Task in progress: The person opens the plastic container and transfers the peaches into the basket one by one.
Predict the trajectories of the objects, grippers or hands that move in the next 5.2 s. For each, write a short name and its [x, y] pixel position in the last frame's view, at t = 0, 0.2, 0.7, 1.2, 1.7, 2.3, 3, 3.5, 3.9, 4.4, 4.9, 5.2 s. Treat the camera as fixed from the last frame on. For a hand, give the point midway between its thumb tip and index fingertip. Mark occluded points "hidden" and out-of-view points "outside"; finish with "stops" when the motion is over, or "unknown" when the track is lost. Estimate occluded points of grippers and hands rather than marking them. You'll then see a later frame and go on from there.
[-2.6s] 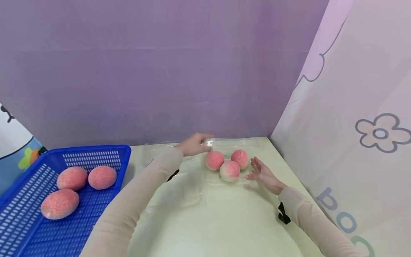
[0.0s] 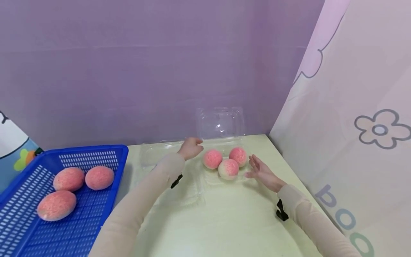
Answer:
pink peach: [213, 159] [213, 159] [213, 159] [214, 159] [214, 159] [215, 159] [214, 160] [213, 153] [212, 153] [205, 153] [194, 153] [185, 153]
left hand: [202, 145] [207, 148] [211, 154] [216, 156] [216, 157] [219, 161] [217, 160] [216, 154] [215, 154] [208, 154] [198, 156] [188, 155]

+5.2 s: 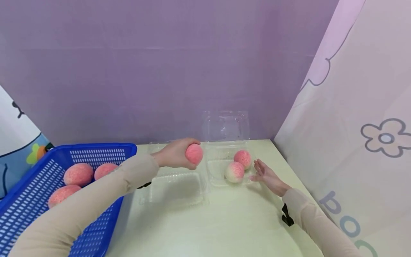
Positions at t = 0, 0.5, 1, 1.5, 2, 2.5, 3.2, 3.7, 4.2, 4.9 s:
pink peach: [193, 153] [172, 149] [144, 152] [122, 160] [107, 173] [102, 186] [105, 191] [107, 191] [106, 192] [104, 194]
left hand: [196, 156] [176, 152] [149, 153] [128, 159] [112, 171] [108, 184] [110, 189] [112, 190] [112, 191] [109, 189]

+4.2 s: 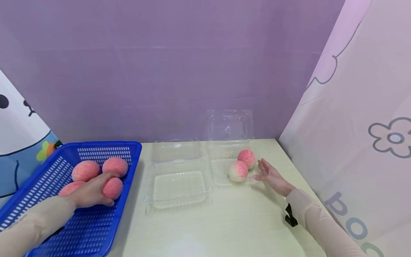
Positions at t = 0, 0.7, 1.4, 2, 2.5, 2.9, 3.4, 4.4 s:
left hand: [117, 187] [114, 185] [109, 171] [154, 159] [200, 171] [225, 174] [240, 167] [240, 168]

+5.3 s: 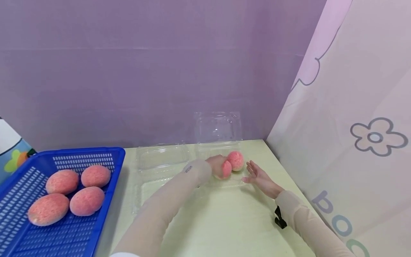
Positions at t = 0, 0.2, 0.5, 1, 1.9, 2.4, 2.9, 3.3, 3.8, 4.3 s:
pink and cream peach: [223, 169] [224, 170] [224, 170] [224, 170] [221, 164] [214, 159] [205, 157] [193, 160] [181, 160] [163, 165]
left hand: [228, 169] [227, 168] [227, 168] [227, 168] [223, 165] [215, 160] [206, 159] [195, 161] [183, 162] [166, 168]

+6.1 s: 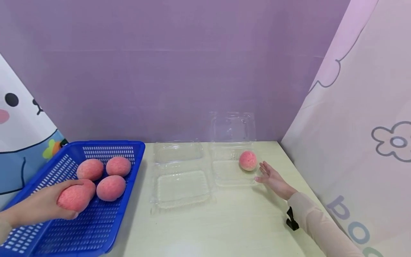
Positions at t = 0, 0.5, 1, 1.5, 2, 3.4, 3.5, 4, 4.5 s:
pink and cream peach: [74, 199] [63, 209] [65, 219] [64, 219] [64, 219] hidden hidden [60, 217] [60, 217]
left hand: [81, 195] [72, 205] [71, 217] [69, 215] [72, 216] [157, 172] [166, 171] [201, 163] [219, 159]

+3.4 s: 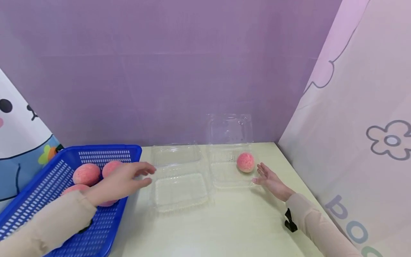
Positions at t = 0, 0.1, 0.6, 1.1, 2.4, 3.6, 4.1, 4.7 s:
left hand: [154, 176] [163, 174] [198, 166] [217, 161] [250, 156] [250, 169] [250, 170] [249, 164]

